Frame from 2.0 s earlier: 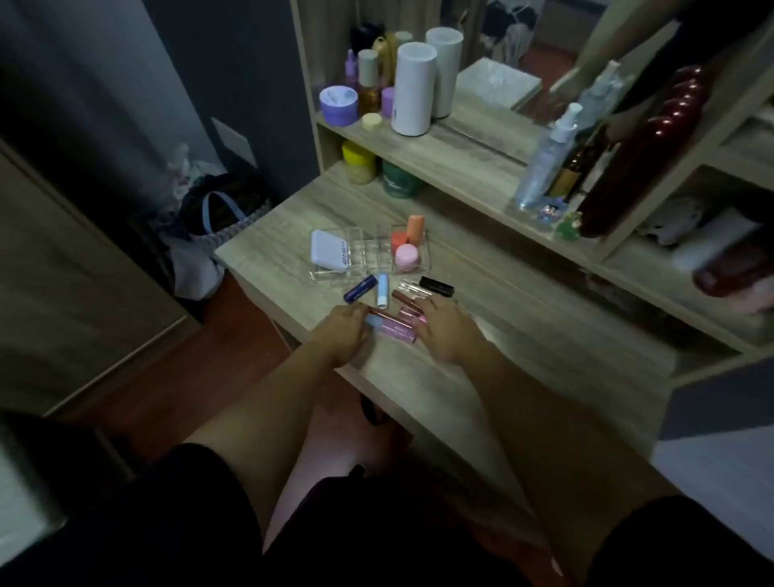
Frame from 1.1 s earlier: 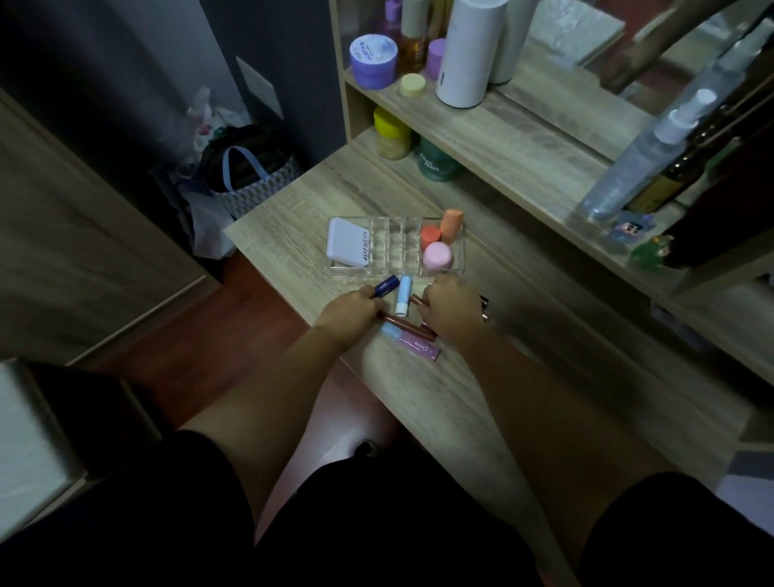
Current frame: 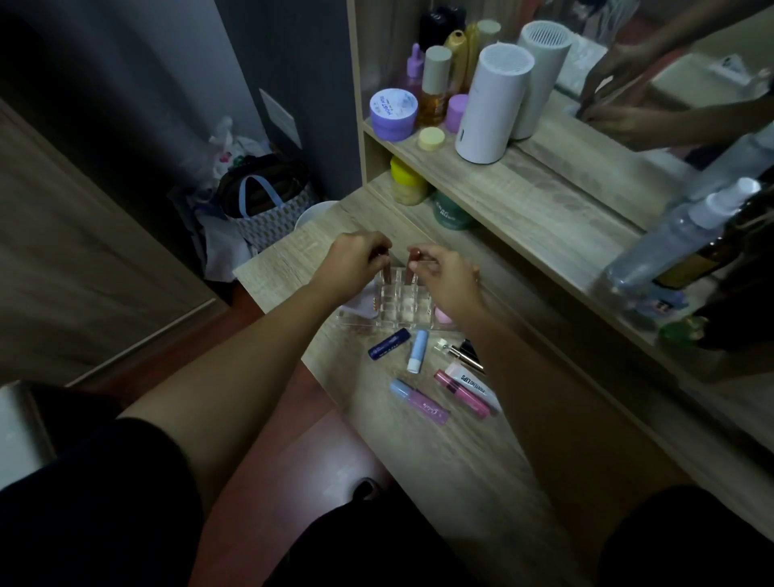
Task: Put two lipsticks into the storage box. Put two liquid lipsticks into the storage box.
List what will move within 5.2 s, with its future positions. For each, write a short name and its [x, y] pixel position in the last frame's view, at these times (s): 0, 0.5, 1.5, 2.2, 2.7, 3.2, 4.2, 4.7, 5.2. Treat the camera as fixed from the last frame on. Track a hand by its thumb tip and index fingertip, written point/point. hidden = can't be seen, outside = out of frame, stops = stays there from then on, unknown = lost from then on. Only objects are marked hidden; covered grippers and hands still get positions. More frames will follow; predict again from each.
pink liquid lipstick: [462, 395] [462, 395] [462, 395] [455, 391] [396, 302] [381, 280] [389, 281] stops
silver-capped liquid lipstick: [460, 355] [460, 355] [460, 355] [446, 346] [452, 283] [434, 257] [429, 267] stops
left hand: [383, 256]/[385, 244] [396, 262]/[396, 246] [427, 371]/[436, 359] [429, 376]/[434, 365] [385, 294]/[384, 281] [387, 281]/[382, 269] [395, 286]/[387, 277] [393, 291]/[385, 275] [408, 375]/[400, 369]
right hand: [414, 265]/[413, 248] [414, 272]/[413, 253] [461, 349]/[455, 335] [449, 351]/[451, 344] [454, 275]/[457, 253] [439, 263]/[441, 246] [430, 275]/[431, 261] [428, 283]/[433, 261] [440, 363]/[444, 353]

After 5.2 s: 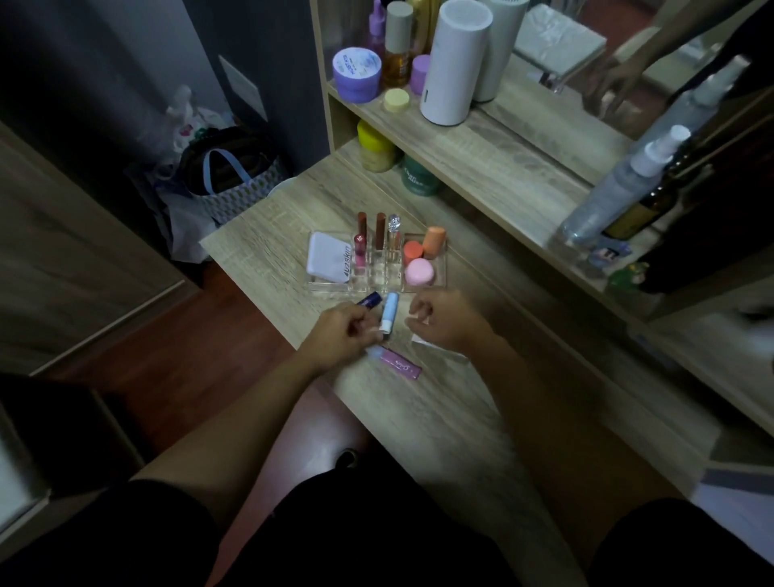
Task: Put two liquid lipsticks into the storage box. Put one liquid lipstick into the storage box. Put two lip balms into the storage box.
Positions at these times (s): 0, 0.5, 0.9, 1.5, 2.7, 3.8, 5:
purple lip gloss with blue cap: [395, 361] [388, 355] [369, 273] [373, 249] stops
white squeeze tube: [435, 345] [425, 335] [423, 260] [402, 249] stops
dark blue lip balm: [368, 303] [368, 303] [368, 303] [368, 303] [368, 303] [354, 307] [358, 268]
light blue lip balm: [388, 312] [388, 312] [388, 312] [388, 312] [388, 312] [390, 301] [377, 272]
left hand: [380, 334]/[373, 329] [368, 358]/[371, 339] [359, 266]/[369, 248] [366, 247]/[368, 239] [377, 240]/[376, 223] [350, 316]/[347, 302] [360, 275]/[355, 263]
right hand: [411, 321]/[414, 313] [426, 341]/[422, 317] [428, 256]/[431, 244] [416, 251]/[414, 240] [405, 257]/[405, 242] [386, 316]/[389, 302] [378, 283]/[379, 268]

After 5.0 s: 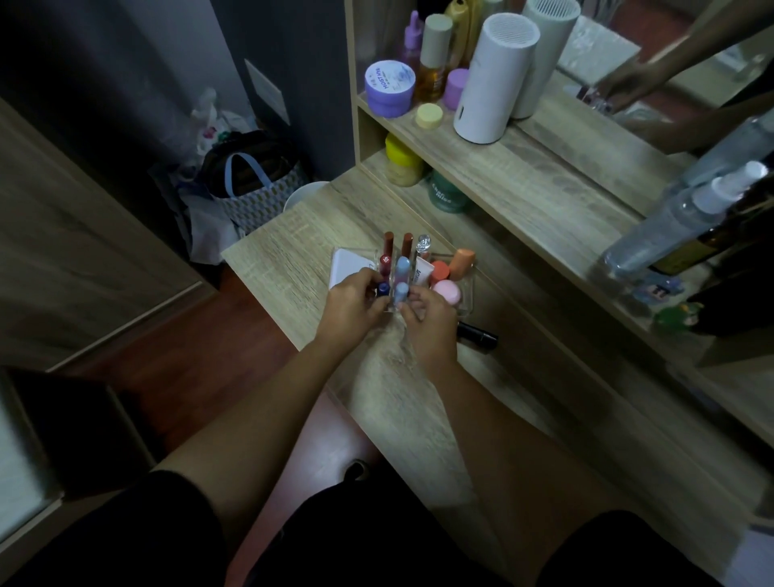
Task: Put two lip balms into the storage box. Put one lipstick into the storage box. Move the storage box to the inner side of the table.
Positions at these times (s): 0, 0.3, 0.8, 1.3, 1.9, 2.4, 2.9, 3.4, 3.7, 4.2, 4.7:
black lipstick: [476, 336] [476, 336] [473, 333] [451, 313] [434, 295] [429, 294] [424, 294] [421, 293] [419, 295] [419, 295] [424, 302]
left hand: [384, 297]/[379, 285] [386, 298]/[378, 278] [402, 365]/[403, 343] [400, 373]/[396, 342] [398, 373]/[397, 339] [399, 372]/[397, 338] [397, 375]/[396, 342] [398, 379]/[398, 346] [377, 347]/[368, 331] [350, 301]/[319, 276] [351, 307]/[349, 272]
right hand: [402, 305]/[403, 290] [405, 308]/[410, 291] [466, 346]/[480, 333] [451, 325]/[457, 300] [434, 292]/[427, 283] [427, 306]/[431, 285] [425, 306]/[428, 289] [425, 303]/[428, 288] [429, 307]/[441, 282] [427, 332]/[477, 287] [442, 328]/[467, 293]

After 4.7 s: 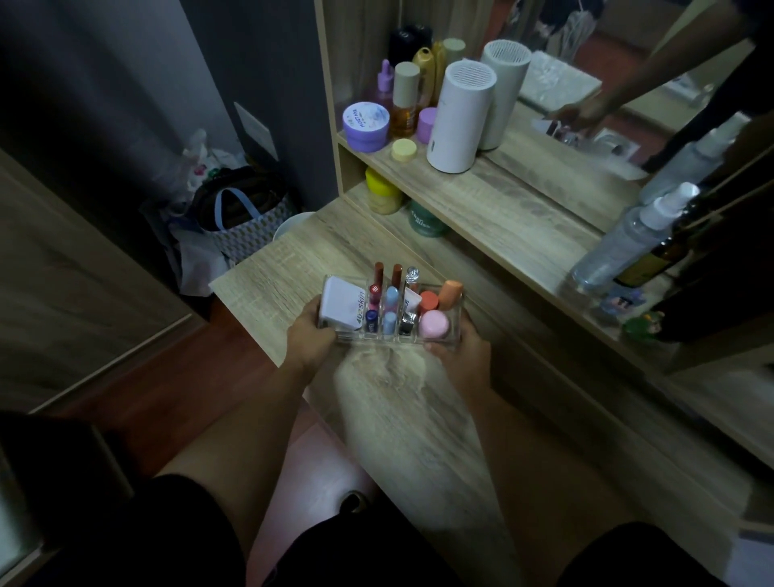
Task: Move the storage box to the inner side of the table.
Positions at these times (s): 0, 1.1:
slim brown lipstick: [379, 275] [598, 400]
slim brown lipstick: [397, 276] [611, 412]
pink liquid lipstick: [375, 295] [578, 415]
silver-capped liquid lipstick: [411, 278] [637, 433]
purple lip gloss with blue cap: [392, 298] [597, 432]
white squeeze tube: [411, 300] [612, 445]
dark blue lip balm: [371, 320] [554, 434]
light blue lip balm: [389, 323] [569, 447]
black lipstick: [408, 323] [584, 459]
clear cosmetics storage box: [391, 313] [581, 443]
left hand: [337, 331]/[334, 297] [506, 411]/[516, 375]
right hand: [427, 348]/[450, 313] [589, 496]/[666, 488]

